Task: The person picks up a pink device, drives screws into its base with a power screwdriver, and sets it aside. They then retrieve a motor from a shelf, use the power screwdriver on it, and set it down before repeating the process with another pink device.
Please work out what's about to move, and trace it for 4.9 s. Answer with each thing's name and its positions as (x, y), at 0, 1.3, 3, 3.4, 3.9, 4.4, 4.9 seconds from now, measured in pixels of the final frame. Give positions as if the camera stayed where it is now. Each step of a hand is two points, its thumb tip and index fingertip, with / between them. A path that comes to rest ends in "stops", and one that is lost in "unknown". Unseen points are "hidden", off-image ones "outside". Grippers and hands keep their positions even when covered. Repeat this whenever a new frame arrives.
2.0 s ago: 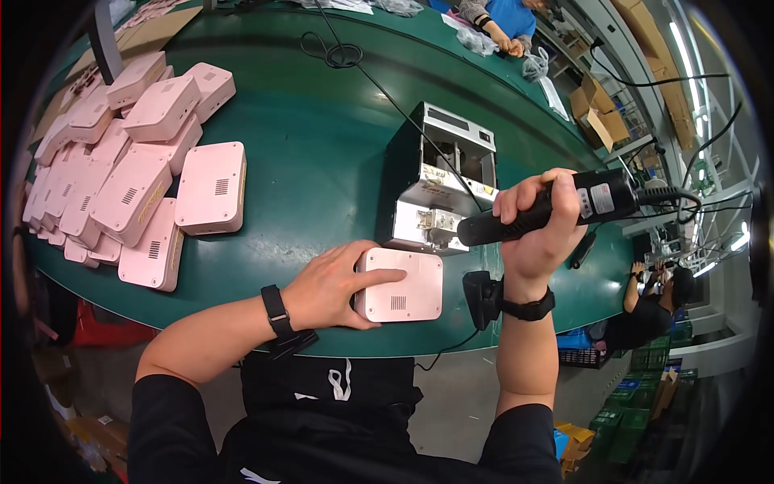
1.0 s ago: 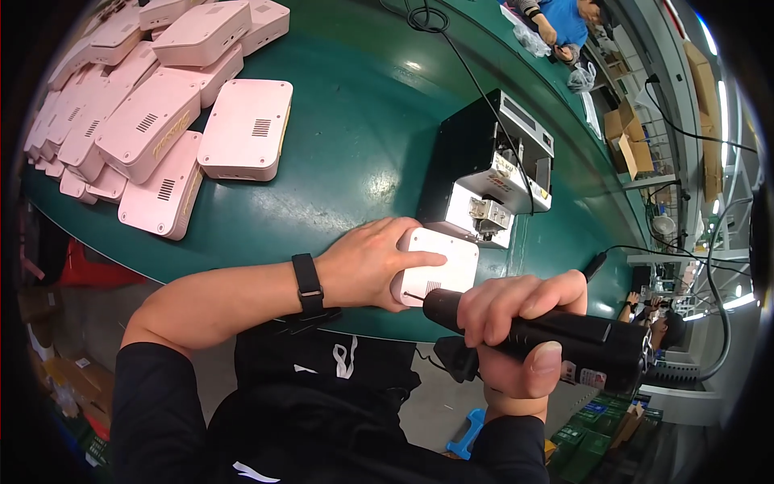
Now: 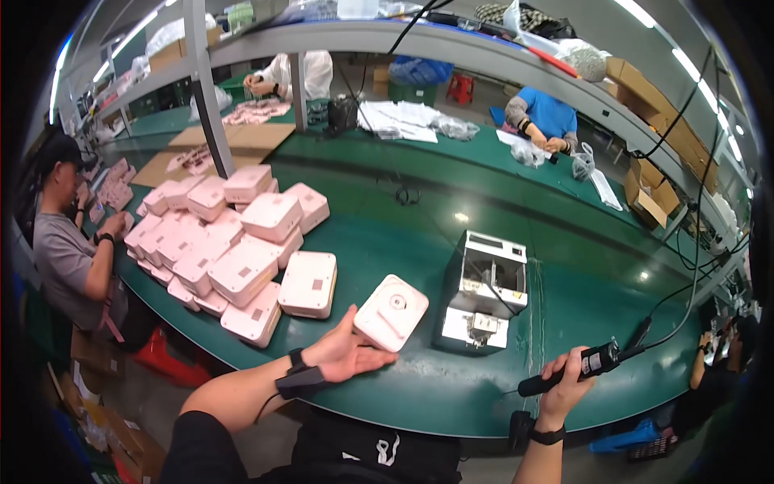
black power screwdriver: (571, 369) (573, 375) (545, 326) (548, 295) (522, 315) (521, 312) (542, 302)
pink box-shaped device: (391, 313) (534, 271) stops
pink box-shaped device: (308, 283) (449, 377) (442, 378) stops
left hand: (364, 308)/(388, 324) (420, 415)/(458, 392) (413, 401)/(445, 366) stops
right hand: (576, 351)/(573, 352) (577, 361)/(581, 353) (562, 301)/(548, 303) (563, 267)/(546, 268) (539, 291)/(521, 291) (534, 292)/(519, 291) (561, 272)/(542, 273)

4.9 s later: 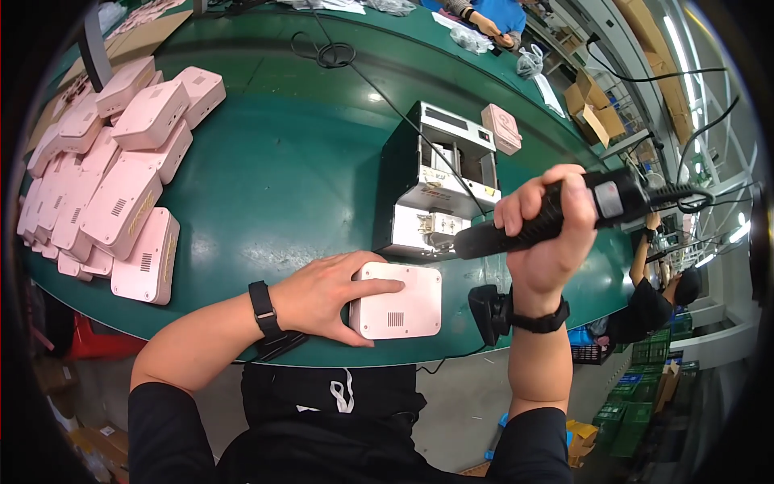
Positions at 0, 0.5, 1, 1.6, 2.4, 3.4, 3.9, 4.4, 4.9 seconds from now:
black power screwdriver: (550, 214) (502, 233) (469, 238) (552, 198) (543, 304) (551, 301) (512, 331) (566, 239) (525, 329)
pink box-shaped device: (398, 301) (387, 299) (383, 302) (396, 299) (400, 290) (389, 289) stops
right hand: (582, 179)/(548, 174) (545, 217)/(489, 196) (459, 221)/(440, 204) (575, 164)/(543, 162) (576, 291)/(546, 278) (607, 282)/(565, 259) (547, 356)/(523, 303) (615, 212)/(577, 195) (615, 329)/(552, 281)

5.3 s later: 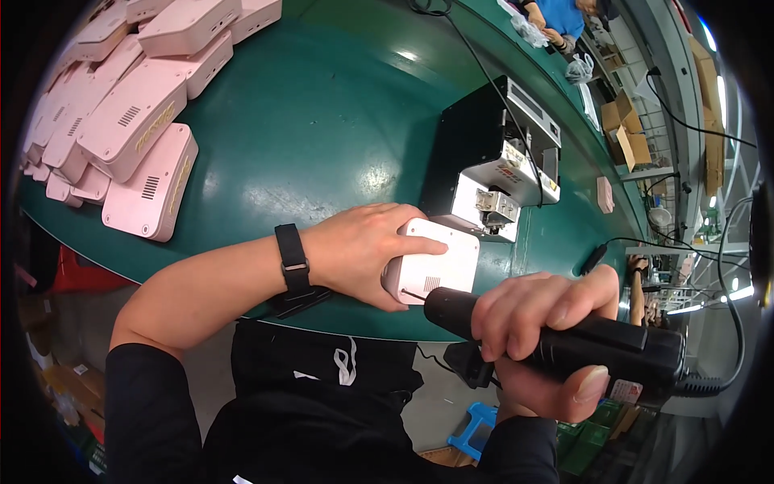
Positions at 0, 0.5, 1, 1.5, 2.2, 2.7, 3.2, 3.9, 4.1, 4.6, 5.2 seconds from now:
black power screwdriver: (559, 340) (541, 339) (578, 315) (565, 302) (559, 353) (565, 344) (552, 353) (585, 326) (630, 279) (619, 254) (597, 277)
pink box-shaped device: (433, 263) (434, 262) (439, 267) (435, 280) (554, 77) stops
pink box-shaped device: (133, 116) (133, 116) (133, 116) (133, 116) (133, 116) (134, 108) (138, 107) (448, 289) (448, 286) (443, 278) (446, 278)
left hand: (399, 294)/(445, 247) (402, 296)/(444, 248) (401, 298)/(444, 249) (347, 258)/(357, 218) (364, 104)/(349, 48) (149, 162)/(131, 95) (136, 168)/(140, 87) (401, 321)/(463, 286) (399, 319)/(449, 265) (395, 311)/(443, 261) (397, 312)/(447, 263)
right hand: (612, 381)/(574, 301) (588, 405)/(569, 295) (602, 301)/(594, 290) (582, 287)/(576, 282) (580, 355)/(574, 339) (582, 339)/(579, 323) (571, 353)/(567, 337) (603, 320)/(596, 306) (656, 274)/(642, 254) (644, 231)/(621, 217) (622, 270)/(602, 253)

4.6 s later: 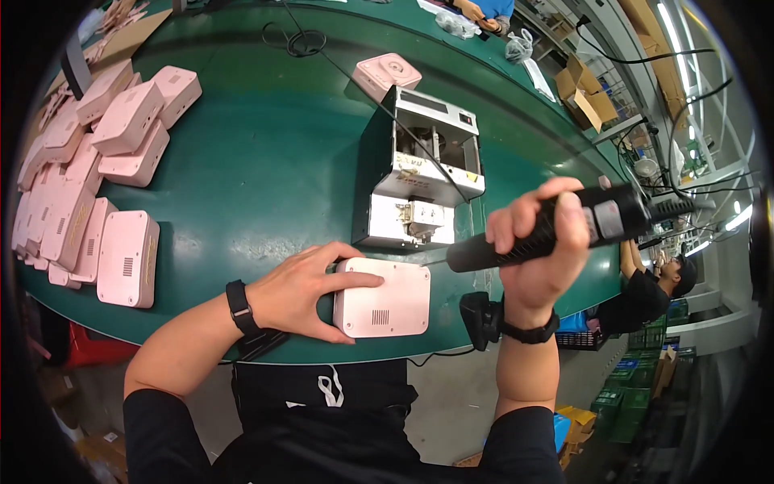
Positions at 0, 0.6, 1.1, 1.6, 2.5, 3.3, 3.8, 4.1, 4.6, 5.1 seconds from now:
black power screwdriver: (550, 230) (537, 261) (557, 248) (538, 225) (547, 239) (485, 253) (439, 255) (510, 237) (535, 227) (534, 309)
right hand: (574, 195)/(543, 188) (564, 245)/(539, 233) (590, 229)/(562, 209) (565, 191)/(533, 181) (573, 213)/(543, 194) (535, 249)/(485, 199) (453, 258)/(439, 219) (541, 219)/(505, 195) (561, 189)/(527, 181) (577, 298)/(545, 279)

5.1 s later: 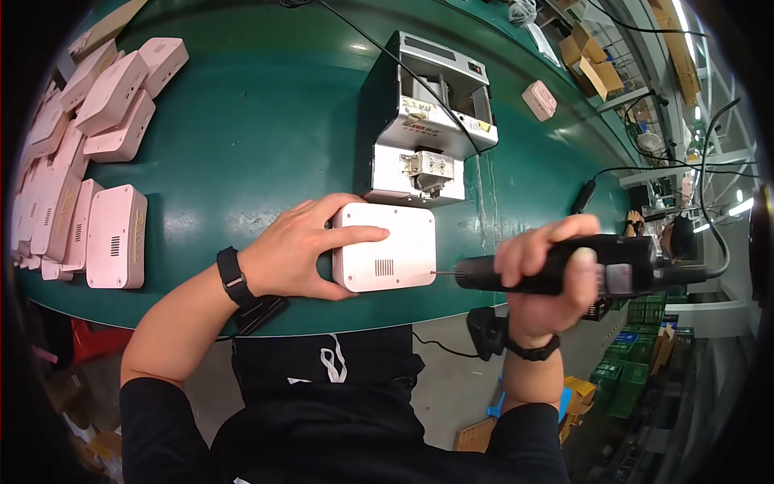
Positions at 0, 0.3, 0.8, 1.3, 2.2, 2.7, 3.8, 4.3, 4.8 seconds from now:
black power screwdriver: (559, 267) (555, 273) (593, 212) (565, 241) (537, 285) (556, 156) (463, 319) (605, 245) (528, 201)
pink box-shaped device: (386, 247) (383, 243) (383, 250) (372, 243) (379, 245) (377, 248) (367, 245) (360, 287) (251, 154)
left hand: (347, 284)/(386, 234) (344, 284)/(385, 233) (347, 288)/(385, 234) (347, 287)/(384, 233) (351, 287)/(386, 233) (351, 289)/(386, 235) (354, 286)/(385, 235) (334, 302)/(346, 237) (197, 172)/(244, 194)
right hand: (606, 257)/(569, 234) (592, 266)/(559, 245) (635, 188)/(597, 165) (626, 215)/(576, 192) (573, 295)/(531, 242) (604, 129)/(560, 114) (464, 377)/(455, 268) (661, 232)/(628, 207) (564, 180)/(545, 180)

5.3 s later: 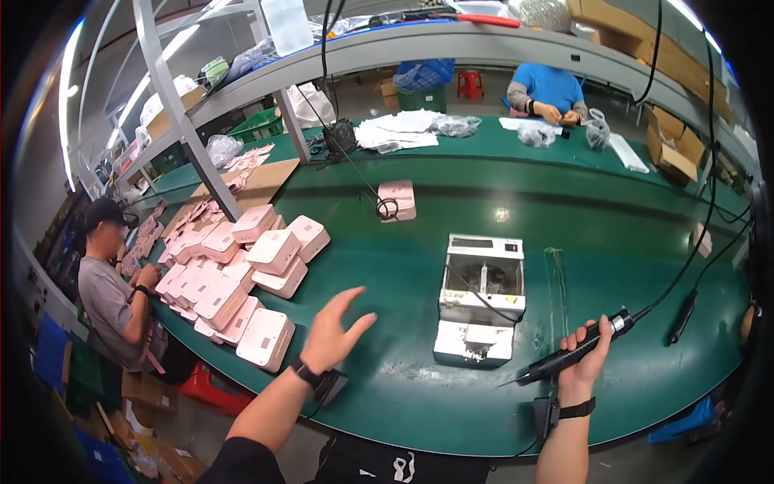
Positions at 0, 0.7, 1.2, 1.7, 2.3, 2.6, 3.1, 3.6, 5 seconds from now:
black power screwdriver: (576, 350) (585, 355) (583, 349) (529, 320) (541, 337) (536, 339) (523, 306) (500, 328) (434, 321)
pink box-shaped device: (265, 339) (388, 401) (444, 400) (442, 391) (441, 389) (442, 388) (441, 389) (439, 390) (434, 389)
left hand: (369, 320)/(359, 289) (376, 428)/(392, 400) (416, 430)/(445, 396) (418, 418)/(443, 382) stops
right hand: (609, 317)/(593, 326) (605, 329)/(593, 332) (587, 318)/(585, 313) (522, 288)/(519, 291) (541, 313)/(539, 319) (535, 315)/(534, 320) (520, 275)/(514, 277) (501, 302)/(495, 301) (429, 304)/(432, 292)

